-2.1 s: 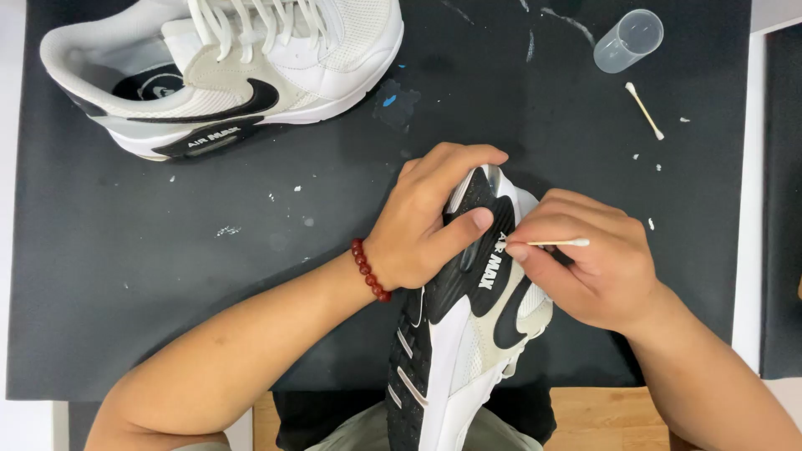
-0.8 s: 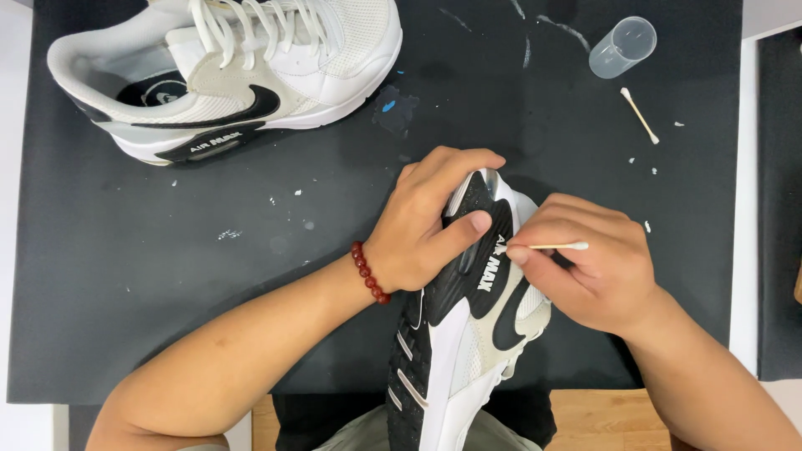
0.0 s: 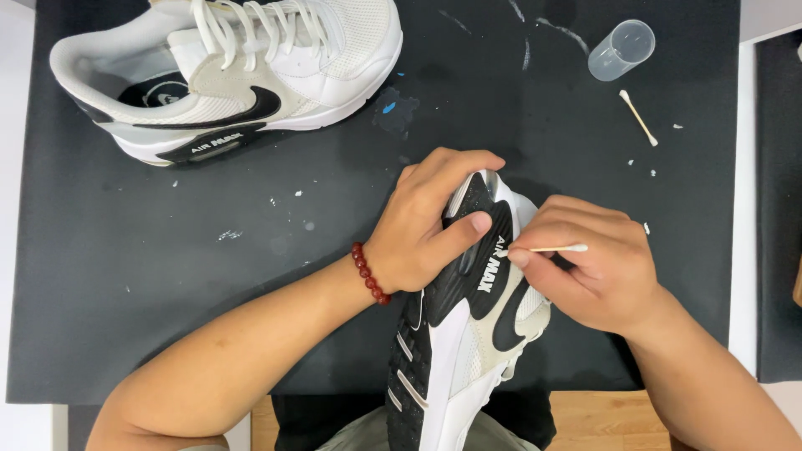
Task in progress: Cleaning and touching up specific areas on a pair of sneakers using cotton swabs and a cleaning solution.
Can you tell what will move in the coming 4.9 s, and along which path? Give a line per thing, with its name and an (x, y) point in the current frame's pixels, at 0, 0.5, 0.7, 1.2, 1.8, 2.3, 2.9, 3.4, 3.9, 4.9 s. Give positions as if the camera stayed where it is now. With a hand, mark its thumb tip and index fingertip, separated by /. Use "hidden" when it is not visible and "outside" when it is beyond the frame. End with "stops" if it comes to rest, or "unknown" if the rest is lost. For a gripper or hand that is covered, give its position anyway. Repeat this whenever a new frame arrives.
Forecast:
white and black Nike sneaker: (470, 316) (471, 315) (469, 316) (469, 317) (469, 317) (467, 318) (500, 320) (507, 316) (511, 315) (491, 284)
cotton swab: (545, 248) (548, 244) (550, 245) (544, 245) (543, 246) (548, 244) (732, 187) (616, 360) (700, 328) (553, 202)
left hand: (482, 220)/(495, 165) (483, 219)/(494, 164) (482, 220)/(493, 166) (483, 219)/(493, 165) (481, 220)/(494, 166) (481, 220)/(494, 166) (468, 247)/(467, 158) (475, 253)/(458, 155) (483, 253)/(467, 156) (486, 186)/(472, 127)
right hand: (513, 250)/(520, 247) (515, 246)/(519, 241) (518, 246)/(521, 241) (509, 248)/(517, 244) (510, 248)/(516, 244) (517, 245)/(522, 241) (700, 200)/(685, 216) (552, 327)/(580, 313) (634, 308)/(644, 290) (524, 207)/(525, 203)

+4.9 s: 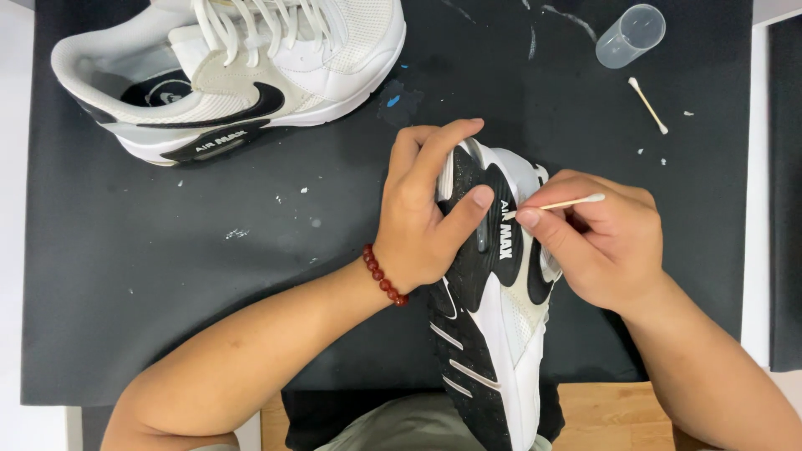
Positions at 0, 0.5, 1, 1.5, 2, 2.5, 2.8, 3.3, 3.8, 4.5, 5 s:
cotton swab: (554, 205) (554, 206) (568, 221) (549, 230) (545, 229) (550, 228) (551, 229) (550, 228) (547, 229) stops
right hand: (525, 212)/(526, 207) (526, 211)/(525, 204) (537, 229)/(536, 224) (520, 233)/(523, 232) (518, 231)/(521, 230) (520, 231)/(527, 231) (522, 232)/(526, 235) (520, 230)/(529, 232) (516, 231)/(526, 232) (520, 231)/(528, 234) (513, 238)/(520, 237)

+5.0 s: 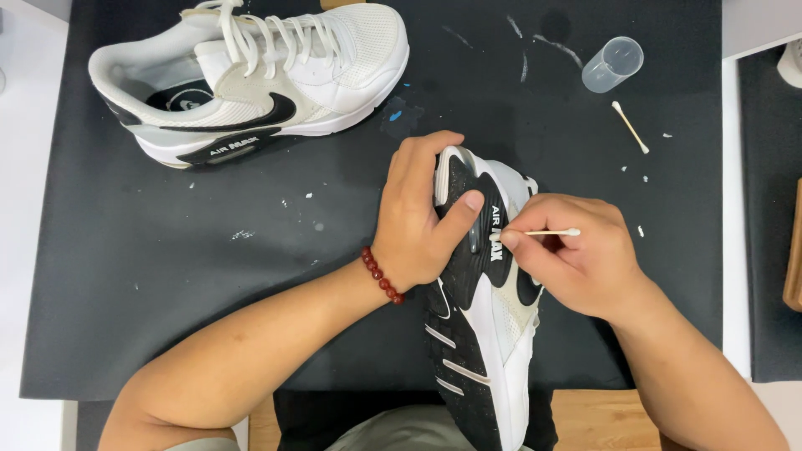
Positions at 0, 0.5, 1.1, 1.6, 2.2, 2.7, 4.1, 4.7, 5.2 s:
white and black Nike sneaker: (486, 293) (487, 293) (486, 293) (486, 294) (486, 294) (484, 294) (493, 265) (490, 277) (500, 266)
cotton swab: (536, 233) (539, 234) (536, 233) (541, 232) (538, 241) (538, 237) (611, 189) (587, 253) (536, 308)
left hand: (476, 194)/(457, 140) (476, 193)/(457, 138) (475, 194)/(456, 139) (475, 195)/(456, 141) (476, 195)/(456, 140) (475, 195)/(455, 141) (440, 181)/(405, 130) (428, 339)/(364, 210) (444, 351)/(427, 233)
right hand: (508, 237)/(514, 236) (510, 236)/(517, 236) (508, 234)/(515, 235) (513, 234)/(518, 237) (507, 242)/(518, 244) (507, 239)/(514, 240) (583, 189)/(583, 194) (554, 273)/(553, 267) (508, 305)/(507, 292)

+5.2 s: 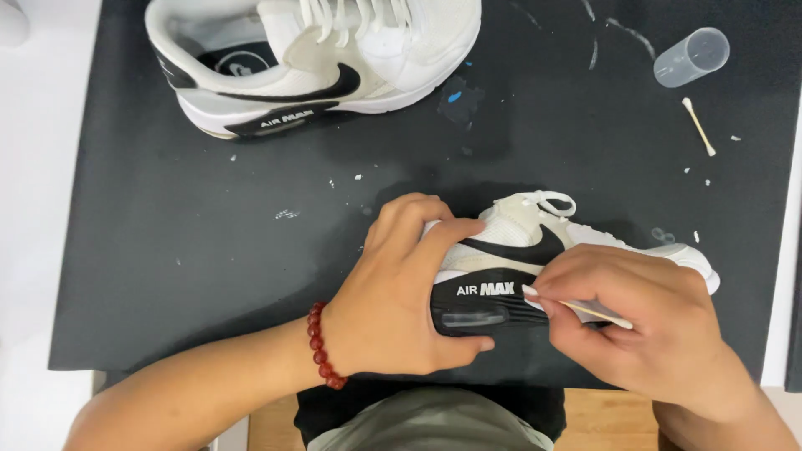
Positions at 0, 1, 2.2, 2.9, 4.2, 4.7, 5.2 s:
white and black Nike sneaker: (545, 263) (526, 252) stops
cotton swab: (578, 307) (522, 288) (523, 289) (541, 291) (545, 293) (544, 292) (552, 288)
right hand: (547, 302)/(551, 289) (516, 303)/(519, 280) (520, 302)/(520, 280) (519, 297)/(521, 280) (523, 301)/(525, 284) (522, 303)/(525, 284) (528, 293)/(531, 278)

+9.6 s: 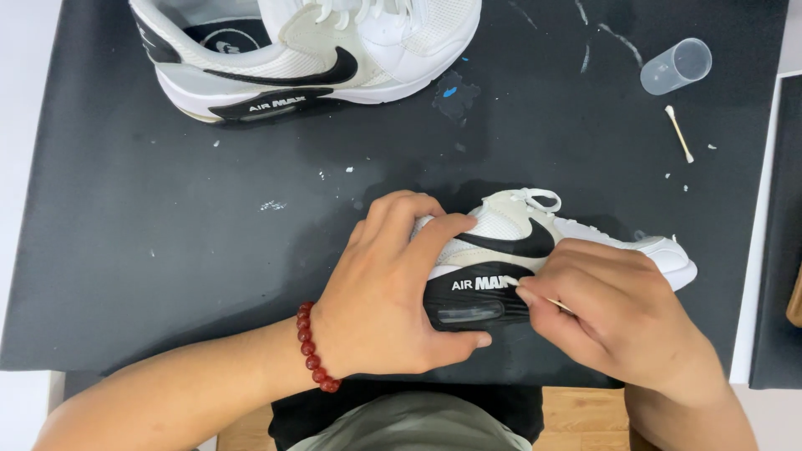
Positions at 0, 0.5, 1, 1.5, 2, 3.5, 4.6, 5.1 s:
white and black Nike sneaker: (535, 259) (534, 260) (535, 260) (534, 259) (534, 260) (532, 260) (537, 288) (633, 447)
cotton swab: (551, 301) (551, 298) (549, 303) (550, 299) (548, 301) (548, 307) (639, 311) outside
left hand: (474, 340)/(468, 221) (473, 340)/(466, 221) (473, 340)/(466, 221) (473, 340)/(466, 221) (473, 341)/(467, 221) (471, 340)/(466, 222) (438, 337)/(413, 202) outside/(484, 377)
right hand: (524, 302)/(536, 291) (523, 303)/(535, 290) (522, 306)/(531, 292) (524, 305)/(531, 290) (524, 306)/(529, 292) (520, 306)/(530, 297) (607, 295)/(610, 297) (795, 440)/(776, 442)

